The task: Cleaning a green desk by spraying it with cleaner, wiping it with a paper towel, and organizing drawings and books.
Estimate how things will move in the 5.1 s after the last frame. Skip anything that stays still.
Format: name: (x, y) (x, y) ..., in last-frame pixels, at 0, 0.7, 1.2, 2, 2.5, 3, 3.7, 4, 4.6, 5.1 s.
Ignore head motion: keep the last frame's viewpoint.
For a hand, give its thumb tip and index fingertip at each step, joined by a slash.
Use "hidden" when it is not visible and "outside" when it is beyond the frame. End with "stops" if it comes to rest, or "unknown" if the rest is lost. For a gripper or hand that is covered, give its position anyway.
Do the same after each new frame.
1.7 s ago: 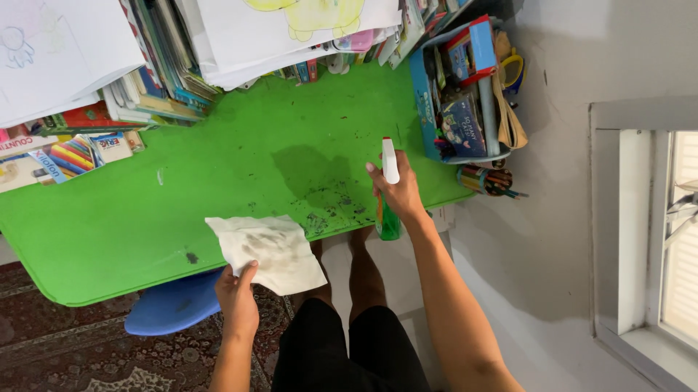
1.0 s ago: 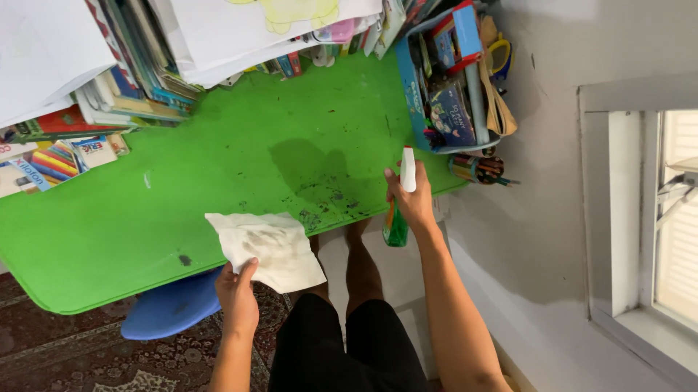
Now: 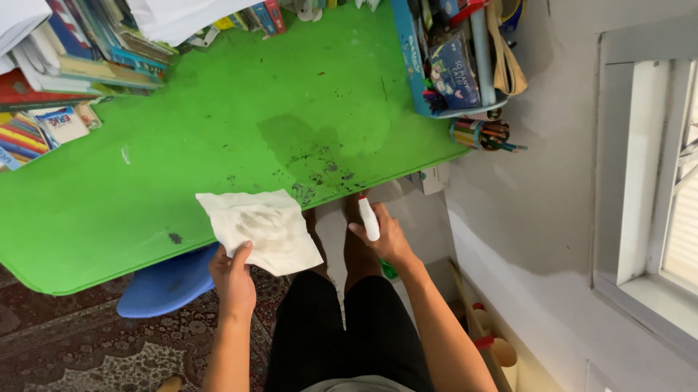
green spray bottle with white and red nozzle: (375, 234) (408, 224) (321, 220) (116, 222) (94, 219) stops
stained white paper towel: (262, 230) (262, 242) (238, 267) (197, 329) (164, 329) (214, 278) (277, 328) (344, 276) (376, 176) (378, 150)
left hand: (248, 243)/(245, 231) (250, 259)/(244, 247) (231, 289)/(229, 280) (193, 349)/(195, 340) (147, 355)/(143, 335) (187, 299)/(182, 265) (215, 264)/(223, 211) (314, 274)/(321, 247) (336, 182)/(328, 174) (253, 242)/(243, 239)
right hand: (353, 225)/(369, 210) (384, 218)/(401, 206) (291, 229)/(302, 195) (78, 256)/(77, 218) (125, 229)/(115, 181) (266, 251)/(228, 249) (317, 346)/(299, 322) (379, 243)/(367, 232) (398, 178)/(401, 170) (359, 157)/(380, 130)

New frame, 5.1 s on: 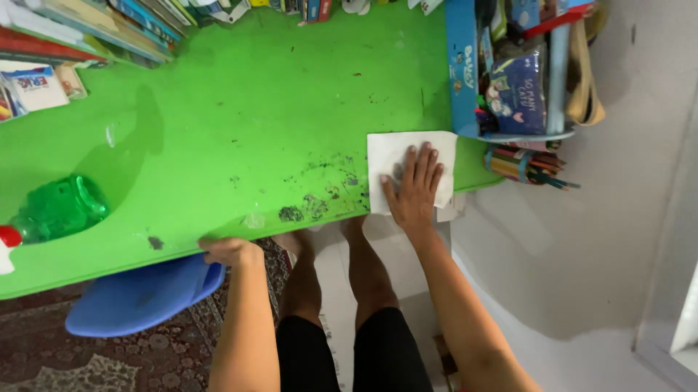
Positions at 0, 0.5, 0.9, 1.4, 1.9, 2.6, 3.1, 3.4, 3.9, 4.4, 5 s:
stained white paper towel: (410, 171) (345, 140) (409, 150) (412, 56) (389, 52) (416, 84) (424, 61) (401, 149) (393, 186) (386, 155) (259, 75)
left hand: (244, 258)/(233, 253) (198, 248)/(214, 245) (195, 249)/(207, 253) (198, 248)/(214, 248) (197, 248)/(214, 249) (198, 246)/(215, 250) (196, 248)/(208, 256) (193, 250)/(203, 264) (193, 249)/(205, 259) (195, 252)/(211, 249) (202, 244)/(216, 250)
right hand: (386, 177)/(416, 149) (327, 147)/(337, 118) (390, 149)/(406, 125) (400, 52)/(415, 23) (363, 46)/(382, 15) (394, 81)/(426, 57) (396, 80)/(429, 53) (387, 148)/(417, 125) (385, 182)/(418, 169) (355, 153)/(382, 127) (233, 85)/(249, 41)

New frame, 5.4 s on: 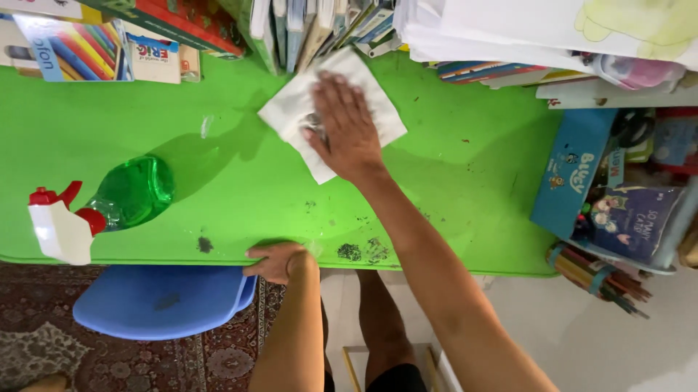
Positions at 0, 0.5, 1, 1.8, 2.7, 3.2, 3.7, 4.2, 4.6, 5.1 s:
green spray bottle with white and red nozzle: (111, 205) (111, 205) (111, 205) (111, 205) (111, 205) (111, 205) (111, 205) (111, 205) (111, 205) (124, 215)
stained white paper towel: (333, 113) (428, 143) (396, 183) (478, 135) (461, 205) (488, 250) (413, 240) (298, 229) (329, 228) (331, 230)
left hand: (245, 256)/(245, 262) (249, 254)/(250, 268) (247, 254)/(247, 266) (246, 254)/(250, 262) (246, 255)/(257, 258) (247, 257)/(258, 258) (246, 261)/(248, 263) (266, 289)/(264, 280) (171, 286)/(89, 298) (108, 222)/(75, 214)
right hand: (311, 127)/(324, 81) (391, 137)/(423, 116) (341, 200)/(338, 166) (423, 127)/(450, 101) (434, 206)/(464, 195) (456, 245)/(487, 236) (389, 264)/(391, 235) (292, 267)/(269, 242) (324, 261)/(307, 234) (325, 263)/(308, 236)

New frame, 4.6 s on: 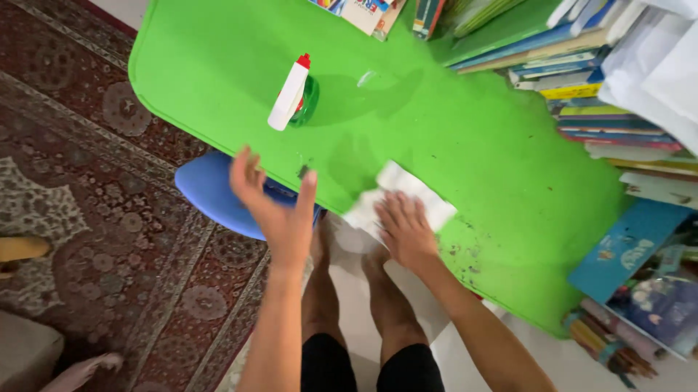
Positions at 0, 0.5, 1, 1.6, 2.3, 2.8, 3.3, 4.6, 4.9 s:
green spray bottle with white and red nozzle: (297, 98) (281, 107) (102, 279) (201, 286) (252, 280) (258, 263) (264, 243) (235, 85) (202, 50)
stained white paper towel: (400, 207) (401, 209) (243, 107) (388, 128) (419, 96) (552, 184) (486, 186) (468, 236) (456, 197)
left hand: (314, 177)/(251, 154) (292, 103)/(270, 84) (110, 294)/(68, 277) (207, 323)/(176, 296) (226, 293)/(225, 278) unknown
right hand: (381, 233)/(379, 204) (379, 236)/(376, 206) (219, 138)/(205, 104) (363, 127)/(388, 103) (389, 99)/(416, 69) (532, 164)/(566, 166) (468, 187)/(503, 164) (515, 236)/(479, 201) (522, 180)/(499, 144)

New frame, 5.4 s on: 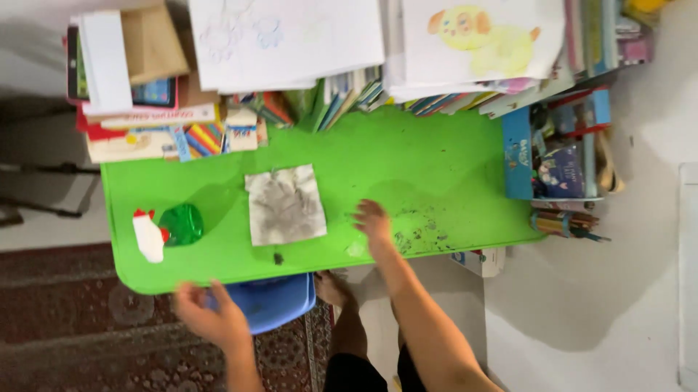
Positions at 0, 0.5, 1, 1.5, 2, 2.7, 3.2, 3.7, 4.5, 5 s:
green spray bottle with white and red nozzle: (169, 229) (169, 229) (169, 229) (169, 229) (169, 229) (169, 229) (169, 229) (169, 229) (115, 268) outside
yellow dog drawing: (482, 38) (482, 38) (473, 27) (484, 33) (476, 55) (507, 259) (485, 291) (459, 240) (305, 201) (204, 196)
left hand: (217, 272)/(197, 273) (426, 115)/(403, 112) (425, 63)/(413, 62) (428, 74)/(418, 64) (410, 80)/(414, 67) (402, 143)/(398, 133) (448, 206)/(438, 175) (286, 223)/(252, 239) (123, 275)/(112, 267) outside
right hand: (371, 204)/(364, 200) (516, 78)/(495, 74) (501, 65)/(498, 65) (510, 75)/(513, 66) (507, 92)/(519, 96) (546, 263)/(535, 257) (518, 302)/(509, 290) (493, 261)/(483, 245) (307, 236)/(317, 227) (238, 228)/(248, 221)

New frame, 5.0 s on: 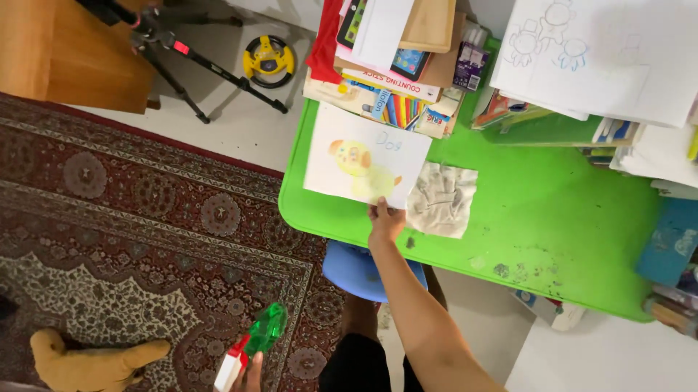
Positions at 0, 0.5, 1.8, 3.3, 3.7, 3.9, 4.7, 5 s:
green spray bottle with white and red nozzle: (253, 343) (268, 325) (575, 281) (621, 281) stops
yellow dog drawing: (365, 158) (359, 160) (360, 159) (428, 155) stops
stack of papers with pens and pink pencil case: (663, 155) (663, 155) (663, 155) outside (660, 222) (609, 231) (346, 174) (338, 162)
left hand: (257, 352)/(245, 344) (271, 341)/(263, 328) (363, 209)/(356, 178) (684, 166)/(650, 148) (604, 240)/(579, 222) (551, 253)/(529, 236) (308, 183)/(296, 171) (300, 170)/(290, 156)
right hand: (382, 198)/(390, 195) (383, 210)/(387, 214) (563, 278)/(576, 283) outside outside (685, 278)/(677, 257) (390, 213)/(383, 201) (376, 204)/(372, 196)

